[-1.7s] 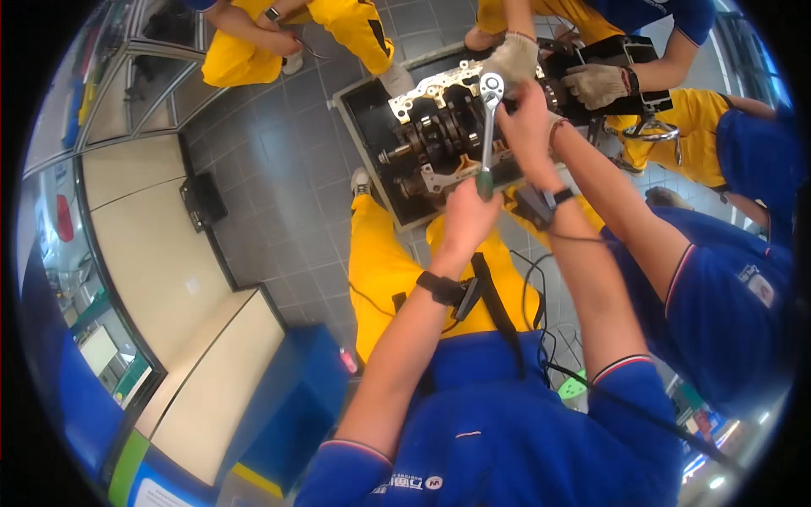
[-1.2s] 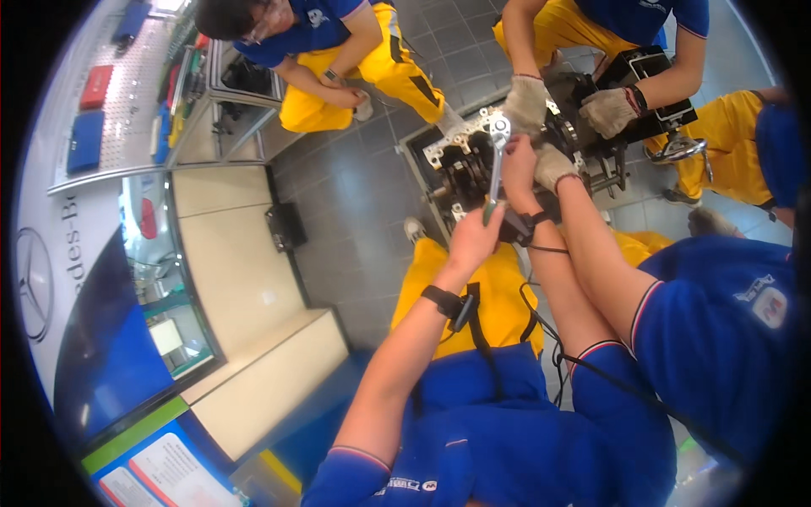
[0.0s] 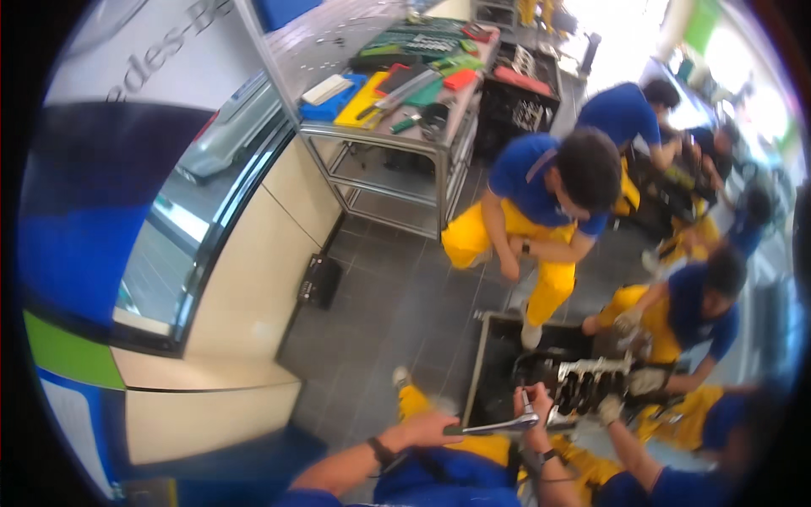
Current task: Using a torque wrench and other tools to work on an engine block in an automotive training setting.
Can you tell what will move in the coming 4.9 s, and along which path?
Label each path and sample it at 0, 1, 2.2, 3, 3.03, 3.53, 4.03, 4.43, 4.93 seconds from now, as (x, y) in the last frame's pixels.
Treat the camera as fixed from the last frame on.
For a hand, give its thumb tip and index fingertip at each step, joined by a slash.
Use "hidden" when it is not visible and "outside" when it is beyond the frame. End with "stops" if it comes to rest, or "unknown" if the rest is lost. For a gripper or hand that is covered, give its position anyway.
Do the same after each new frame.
green-handled ratchet wrench: (489, 427) (378, 219) (400, 118) stops
steel socket extension bar: (526, 403) hidden (431, 97) stops
left hand: (462, 441)/(455, 428) (346, 224)/(353, 225) (388, 114)/(394, 111) (355, 177)/(357, 180) (354, 180)/(355, 183) (354, 179)/(353, 178) (445, 238)/(440, 238) (438, 235)/(434, 235) (389, 227)/(380, 240)
right hand: (519, 387)/(527, 392) (419, 193)/(426, 188) (435, 90)/(439, 96) (312, 267)/(306, 272) (310, 271)/(304, 275) (288, 307)/(289, 302) (323, 301)/(322, 301) (328, 312)/(323, 315) (352, 331)/(349, 325)

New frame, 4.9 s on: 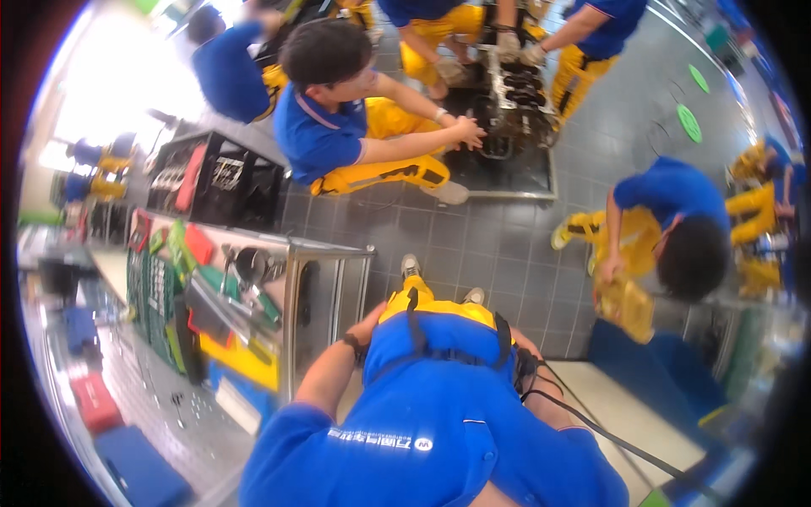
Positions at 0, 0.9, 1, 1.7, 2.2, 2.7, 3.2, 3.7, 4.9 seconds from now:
left hand: (386, 305)/(401, 313) (379, 290)/(380, 294) (374, 283)/(375, 285) (357, 237)/(358, 233) (291, 144)/(296, 144) (333, 116)/(340, 130) (305, 95)/(310, 97) (234, 121)/(237, 122) (210, 64)/(200, 67)
right hand: (500, 320)/(492, 326) (513, 281)/(517, 285) (505, 270)/(509, 273) (456, 225)/(462, 229) (405, 166)/(399, 169) (324, 147)/(329, 154) (303, 113)/(305, 132) (309, 118)/(308, 138) (319, 88)/(317, 95)

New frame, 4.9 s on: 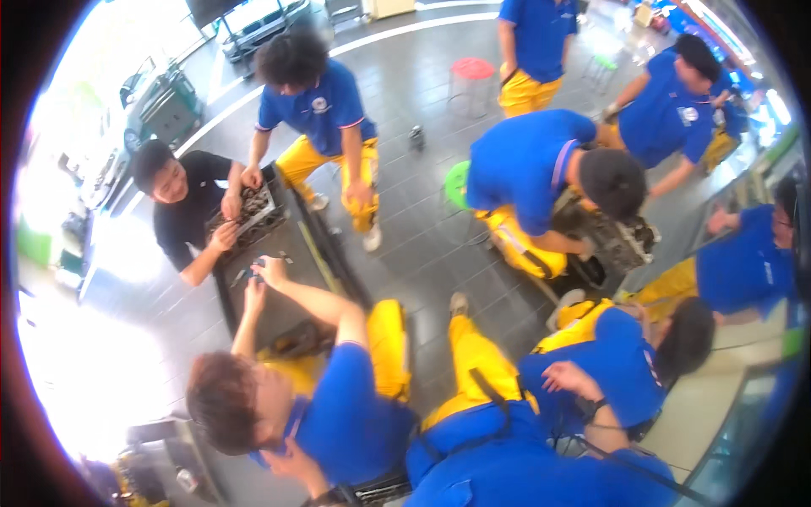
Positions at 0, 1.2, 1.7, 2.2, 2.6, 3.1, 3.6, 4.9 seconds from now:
left hand: (286, 439)/(264, 446) (359, 111)/(362, 116) (365, 107)/(363, 113) (348, 54)/(348, 55) (388, 5)/(388, 7) (406, 15)/(404, 18) outside outside
right hand: (548, 372)/(544, 378) (458, 82)/(461, 88) (417, 27)/(415, 33) (460, 101)/(460, 106) (442, 65)/(441, 67) (487, 3)/(486, 5) (487, 26)/(485, 28) (542, 22)/(540, 21)

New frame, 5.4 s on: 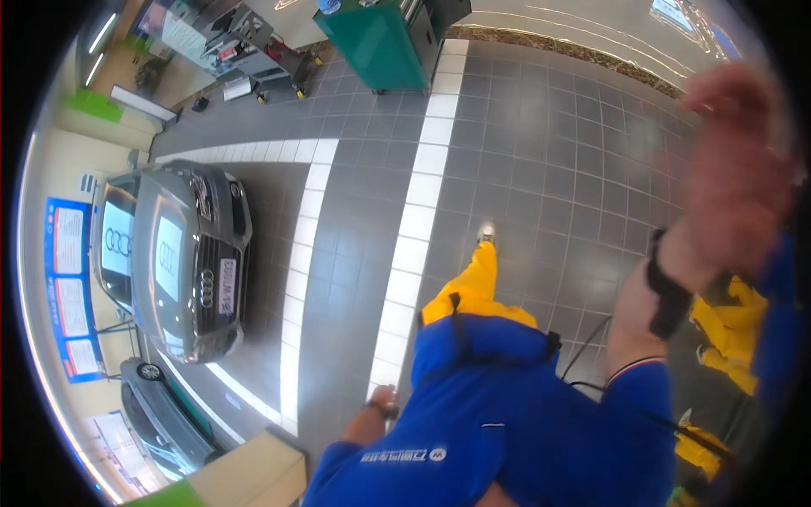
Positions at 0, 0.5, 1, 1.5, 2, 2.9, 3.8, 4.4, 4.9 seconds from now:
left hand: (400, 392)/(400, 389) (402, 120)/(401, 123) (417, 17)/(416, 20) (404, 12)/(397, 14) outside outside outside outside outside

